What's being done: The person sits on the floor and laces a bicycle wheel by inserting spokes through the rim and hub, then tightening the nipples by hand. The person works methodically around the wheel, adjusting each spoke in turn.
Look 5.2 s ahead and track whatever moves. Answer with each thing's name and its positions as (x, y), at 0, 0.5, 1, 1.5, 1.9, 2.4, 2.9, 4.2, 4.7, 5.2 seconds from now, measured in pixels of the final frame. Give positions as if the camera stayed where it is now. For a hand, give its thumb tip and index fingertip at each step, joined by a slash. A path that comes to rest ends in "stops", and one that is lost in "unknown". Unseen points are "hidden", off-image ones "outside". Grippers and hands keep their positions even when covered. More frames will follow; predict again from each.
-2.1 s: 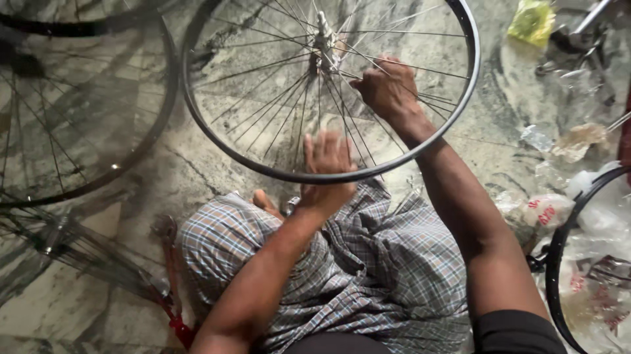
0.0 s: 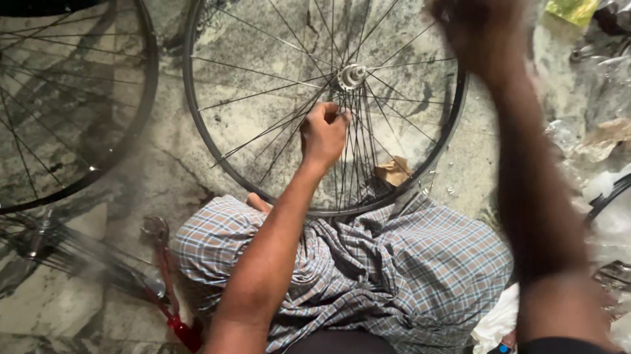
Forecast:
partly laced bicycle wheel with silver hub: (340, 77) (336, 74) (333, 80) (328, 78) (328, 78) (329, 74) (326, 73) (327, 70) (322, 71) (310, 59)
left hand: (346, 112)/(337, 106) (338, 123)/(333, 126) (329, 119)/(320, 109) (338, 124)/(337, 121) (334, 120)/(333, 126) (317, 111)/(303, 93) (329, 133)/(317, 120) (343, 135)/(342, 124) (340, 188)/(326, 190) (349, 179)/(334, 186)
right hand: (419, 42)/(412, 56) (380, 141)/(389, 127) (352, 137)/(360, 140) (381, 130)/(384, 130) (388, 133)/(392, 134) (392, 127)/(402, 127) (352, 134)/(362, 142) (356, 166)/(352, 167) (363, 172)/(364, 171) (363, 150)/(366, 150)

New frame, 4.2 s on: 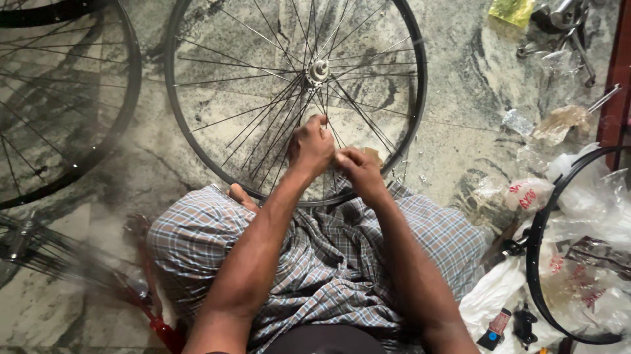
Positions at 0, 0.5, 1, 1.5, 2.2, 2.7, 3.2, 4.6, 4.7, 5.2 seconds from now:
partly laced bicycle wheel with silver hub: (307, 73) (304, 76) (290, 64) (290, 53) (287, 50) (287, 50) (287, 46) (292, 42) stops
left hand: (325, 131)/(324, 122) (328, 185)/(314, 189) (335, 174)/(320, 182) (345, 158)/(340, 158) (350, 156)/(341, 151) (349, 154)/(340, 152) (348, 150)/(340, 151) (354, 162)/(345, 160) (357, 155)/(343, 161) (355, 154)/(346, 160)
right hand: (340, 161)/(336, 162) (347, 167)/(348, 166) (344, 145)/(348, 144) (420, 145)/(418, 137) (361, 181)/(360, 175) (347, 180)/(353, 178) (354, 175)/(360, 173) (349, 173)/(352, 172) (352, 173)/(353, 170) (353, 168)/(355, 165)

